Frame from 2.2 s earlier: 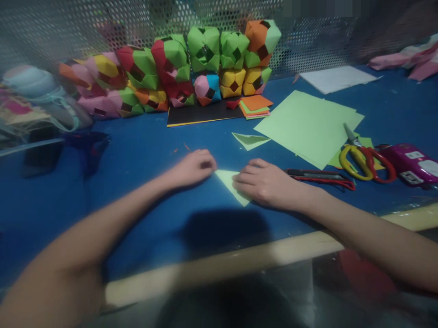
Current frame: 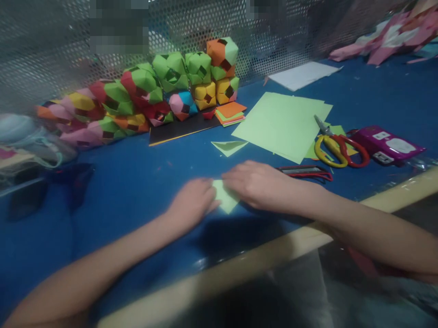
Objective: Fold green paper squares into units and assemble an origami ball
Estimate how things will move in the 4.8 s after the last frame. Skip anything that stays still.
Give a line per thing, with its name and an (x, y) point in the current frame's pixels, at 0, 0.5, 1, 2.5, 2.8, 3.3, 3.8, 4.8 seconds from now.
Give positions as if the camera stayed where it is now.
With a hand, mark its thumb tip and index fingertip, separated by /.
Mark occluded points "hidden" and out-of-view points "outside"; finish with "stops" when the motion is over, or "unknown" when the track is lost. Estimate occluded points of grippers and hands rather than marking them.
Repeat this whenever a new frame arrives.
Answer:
light green folded paper square: (225, 196) (226, 193) (217, 152) (216, 177) stops
left hand: (221, 202)/(213, 197) (219, 200)/(210, 187) (212, 164)/(210, 161) (200, 188)/(196, 196) (200, 185)/(193, 195) (199, 183)/(193, 193) (200, 184)/(193, 193) (192, 193)/(196, 196)

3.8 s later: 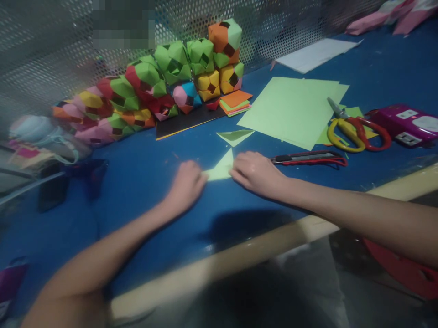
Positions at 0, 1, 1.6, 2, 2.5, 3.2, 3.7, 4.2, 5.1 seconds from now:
red and black utility knife: (310, 159) (310, 159) (291, 161) (275, 160) (272, 178) (274, 183) (272, 189) (271, 194) (262, 199)
left hand: (206, 175)/(200, 184) (199, 183)/(203, 187) (206, 173)/(208, 165) (210, 177)/(217, 167) (213, 175)/(218, 167) (215, 174)/(222, 176) stops
right hand: (230, 170)/(237, 175) (237, 177)/(234, 183) (298, 165)/(289, 156) (286, 164)/(273, 156) (281, 179)/(268, 170) (280, 185)/(268, 177) (279, 191)/(268, 184) (277, 196)/(266, 188) (269, 206)/(260, 194)

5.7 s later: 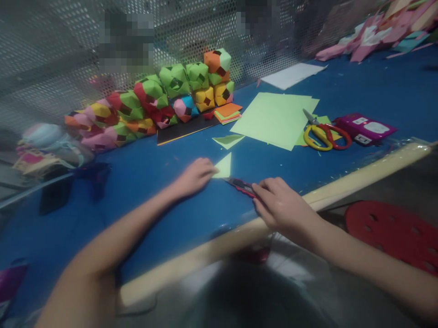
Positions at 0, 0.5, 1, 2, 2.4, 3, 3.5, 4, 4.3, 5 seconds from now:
red and black utility knife: (247, 190) (244, 192) (239, 192) (232, 192) (231, 191) (226, 192) (235, 192) (274, 155) (285, 158) (285, 158)
left hand: (214, 173)/(220, 175) (215, 173)/(220, 175) (210, 173)/(220, 175) (213, 171)/(220, 175) (213, 171)/(218, 175) (213, 172)/(217, 175) (213, 170)/(218, 172) (217, 176)/(218, 170) (215, 177)/(217, 171) (214, 176)/(216, 160)
right hand: (255, 199)/(251, 190) (251, 201)/(248, 194) (245, 202)/(243, 198) (239, 200)/(237, 195) (239, 199)/(238, 195) (233, 199)/(233, 196) (247, 197)/(240, 191) (282, 159)/(278, 155) (234, 165)/(231, 162) (280, 111)/(276, 116)

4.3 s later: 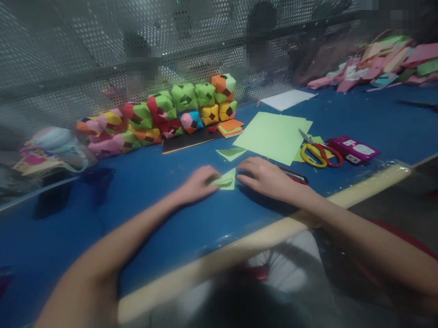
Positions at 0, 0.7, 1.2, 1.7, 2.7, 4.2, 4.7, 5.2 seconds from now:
light green folded paper square: (227, 180) (224, 179) (220, 170) (213, 168) (208, 173) (208, 173) (195, 168) (180, 162)
light green folded paper square: (231, 154) (231, 154) (231, 154) (231, 154) (231, 154) hidden (216, 163) (219, 165)
light green paper offcut strip: hidden (266, 123) (291, 130) (315, 136) stops
left hand: (218, 186)/(221, 181) (217, 185)/(220, 171) (209, 170)/(209, 172) (204, 166)/(205, 162) (197, 162)/(197, 166) (199, 162)/(199, 166) (184, 156)/(184, 157) (169, 153)/(167, 150)
right hand: (238, 175)/(235, 173) (280, 129)/(276, 133) (292, 118)/(292, 113) (218, 168)/(219, 148) (218, 171)/(210, 158) (220, 170)/(211, 157) (223, 162)/(216, 152) (228, 161)/(219, 155)

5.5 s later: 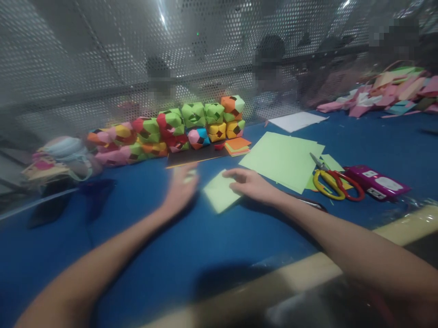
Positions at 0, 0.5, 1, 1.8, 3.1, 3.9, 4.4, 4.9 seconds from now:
light green folded paper square: (221, 192) (224, 199) (223, 204) (223, 209) (226, 202) (226, 195) (225, 205) (222, 204)
left hand: (196, 177)/(197, 168) (214, 198)/(215, 186) (212, 200)/(216, 192) (208, 206)/(214, 210) (216, 196)/(214, 199) (211, 195)/(211, 195) (207, 197)/(211, 200) (206, 196)/(210, 199)
right hand: (232, 187)/(221, 178) (228, 191)/(221, 179) (232, 196)/(226, 198) (236, 206)/(236, 211) (229, 193)/(227, 185) (235, 192)/(228, 183) (234, 197)/(231, 203) (231, 205)/(235, 209)

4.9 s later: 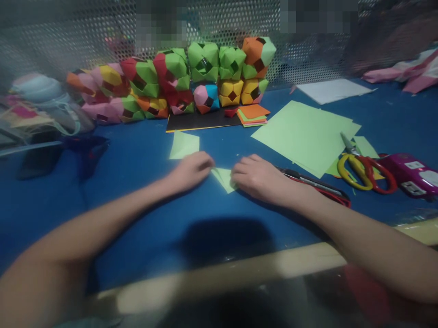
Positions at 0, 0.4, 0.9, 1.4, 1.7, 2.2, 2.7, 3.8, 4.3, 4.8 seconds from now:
left hand: (208, 168)/(212, 171) (207, 168)/(212, 172) (208, 168)/(211, 172) (205, 168)/(210, 171) (219, 169)/(225, 168) (211, 170)/(209, 176) (215, 173)/(220, 176) (207, 168)/(212, 172) stops
right hand: (234, 181)/(237, 185) (234, 184)/(239, 188) (235, 186)/(239, 190) (236, 188)/(243, 192) (235, 188)/(242, 192) (237, 189)/(243, 193) (236, 186)/(240, 191) (238, 186)/(228, 183) (236, 188)/(218, 172) (236, 188)/(219, 174)

